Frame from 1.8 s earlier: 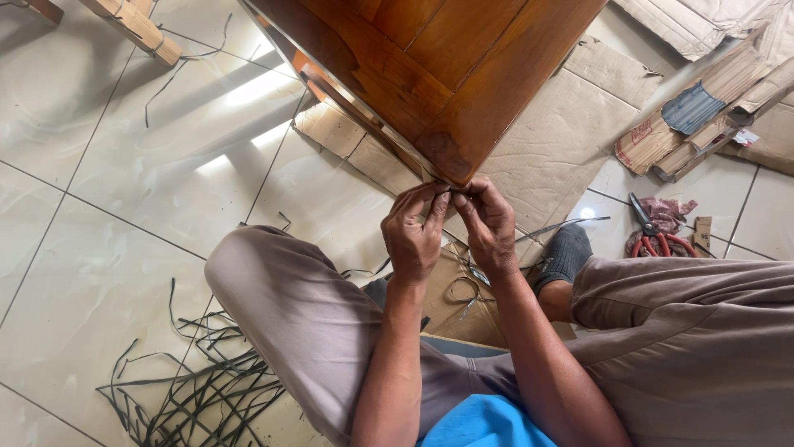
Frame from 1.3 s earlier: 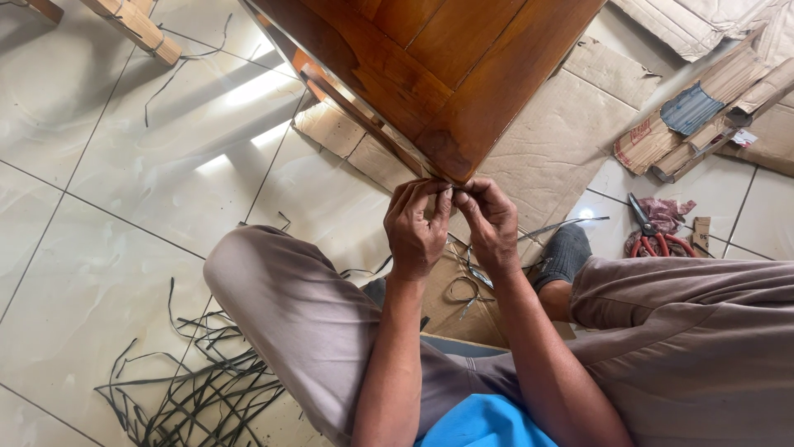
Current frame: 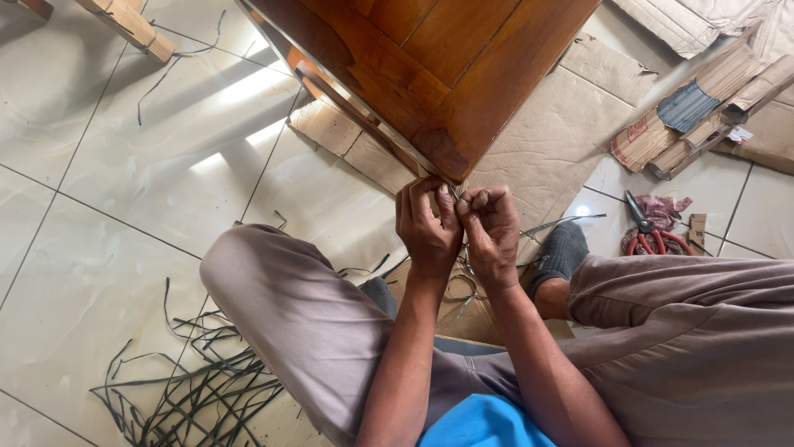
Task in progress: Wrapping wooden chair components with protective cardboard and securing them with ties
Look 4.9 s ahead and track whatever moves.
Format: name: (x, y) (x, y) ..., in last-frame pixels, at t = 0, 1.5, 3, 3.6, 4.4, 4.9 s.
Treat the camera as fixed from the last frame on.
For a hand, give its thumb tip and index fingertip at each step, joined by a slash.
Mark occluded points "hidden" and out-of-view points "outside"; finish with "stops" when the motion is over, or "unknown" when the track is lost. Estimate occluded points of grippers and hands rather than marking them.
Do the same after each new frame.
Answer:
black plastic tie: (454, 192) (453, 189) (444, 185) (445, 188) (436, 181) (436, 181)
black plastic tie: (532, 230) (532, 230) (532, 230) (532, 230) (532, 230) (501, 239)
left hand: (444, 184)/(444, 186) (457, 191)/(454, 190) (442, 185)/(441, 190) (432, 188)/(433, 182) (454, 194)/(429, 162) (442, 218)/(423, 196)
right hand: (458, 203)/(477, 208) (450, 205)/(450, 213) (457, 186)/(452, 187) (476, 182)/(473, 179) (456, 222)/(459, 180) (511, 232)/(504, 227)

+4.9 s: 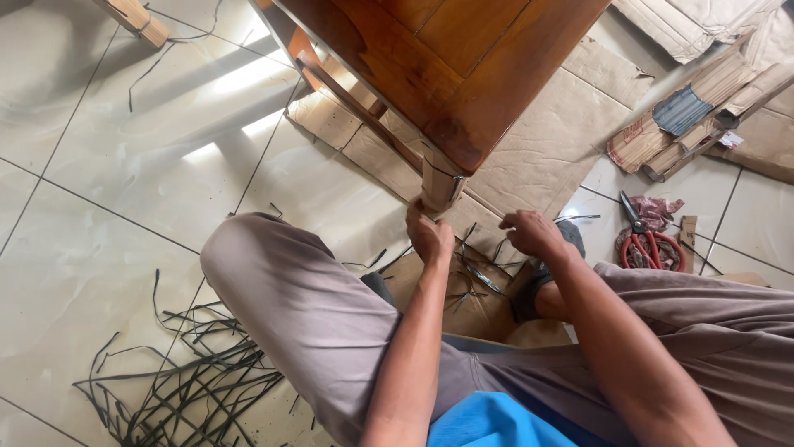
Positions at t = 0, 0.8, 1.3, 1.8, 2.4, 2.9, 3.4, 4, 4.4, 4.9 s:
black plastic tie: (502, 242) (497, 209) (486, 198) (509, 208) (456, 205) (426, 175) (438, 188) (454, 204) (457, 221) (457, 217)
left hand: (442, 220)/(423, 198) (444, 221)/(441, 210) (484, 207)/(493, 219) (491, 225)/(494, 229) (445, 223)/(443, 219) (420, 176)/(430, 162) (425, 166)/(426, 169) (427, 193)/(426, 196) (448, 200)/(444, 201) (449, 200)/(446, 202)
right hand: (510, 234)/(502, 230) (504, 213)/(504, 214) (487, 197)/(490, 197) (531, 183)/(534, 186) (497, 174)/(494, 172) (470, 167)/(458, 155) (474, 159)/(470, 156) (480, 169)/(481, 170) (481, 178)/(481, 180) (470, 192)/(469, 195)

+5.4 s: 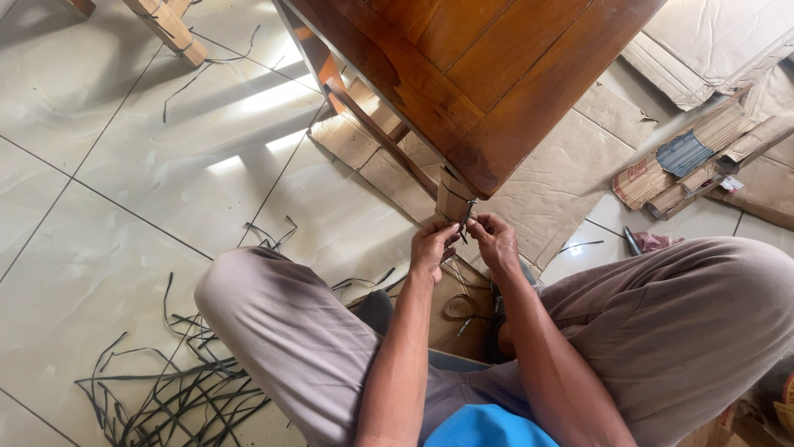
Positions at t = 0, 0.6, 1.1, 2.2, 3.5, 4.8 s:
right hand: (466, 220)/(468, 220) (471, 223)/(474, 221) (466, 223)/(466, 223) (468, 229)/(470, 226) (465, 239)/(461, 231) (458, 228)/(460, 229)

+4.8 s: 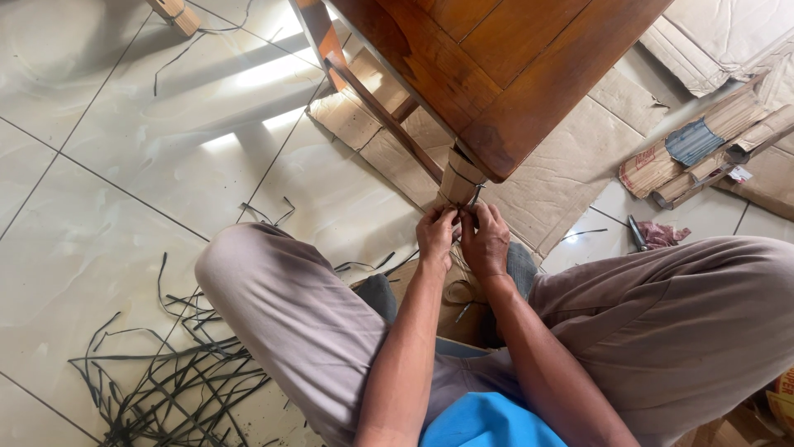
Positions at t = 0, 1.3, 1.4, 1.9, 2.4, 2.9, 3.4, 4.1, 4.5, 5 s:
left hand: (456, 207)/(456, 206) (453, 209)/(452, 213) (455, 207)/(451, 211) (453, 206)/(449, 207) (460, 209)/(458, 212) (449, 207)/(448, 209) (461, 212)/(463, 213) (464, 213)/(466, 214) (462, 211)/(462, 214) (477, 211)/(473, 213)
right hand: (463, 212)/(466, 213) (463, 218)/(468, 212) (466, 215)/(469, 210) (475, 203)/(479, 206) (480, 207)/(482, 207) (466, 225)/(467, 224) (478, 208)/(477, 206) (475, 215)/(476, 216) (465, 217)/(467, 205) (468, 213)/(471, 205)

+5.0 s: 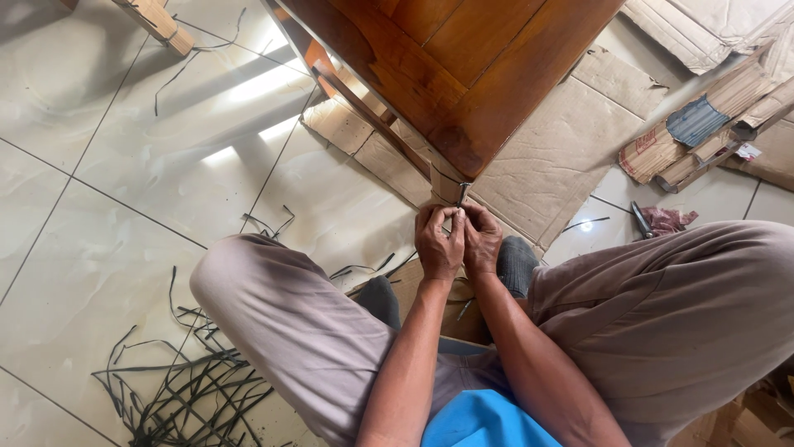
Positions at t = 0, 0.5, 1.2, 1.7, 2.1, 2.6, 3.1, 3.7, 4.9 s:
left hand: (464, 211)/(460, 213) (462, 211)/(462, 214) (441, 204)/(447, 210) (446, 205)/(450, 209) (448, 210)/(454, 208) (456, 209)/(455, 212) stops

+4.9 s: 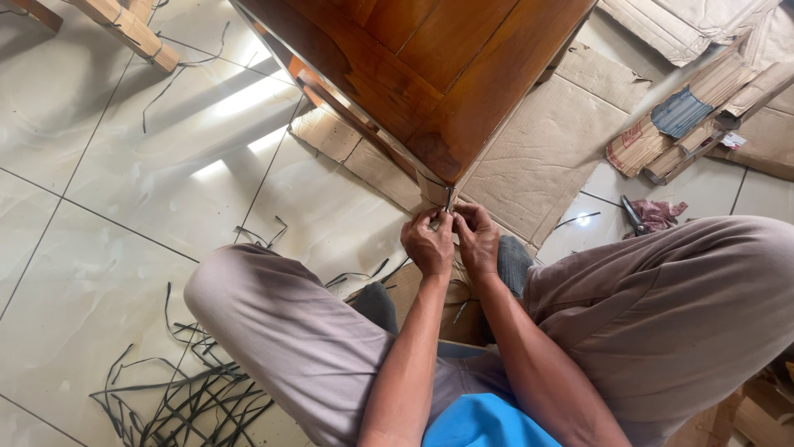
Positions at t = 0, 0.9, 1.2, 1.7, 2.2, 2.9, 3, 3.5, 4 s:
left hand: (445, 212)/(447, 212) (444, 212)/(445, 212) (443, 219)/(448, 212) (440, 230)/(452, 215) (445, 227)/(453, 214) (443, 217)/(443, 214) stops

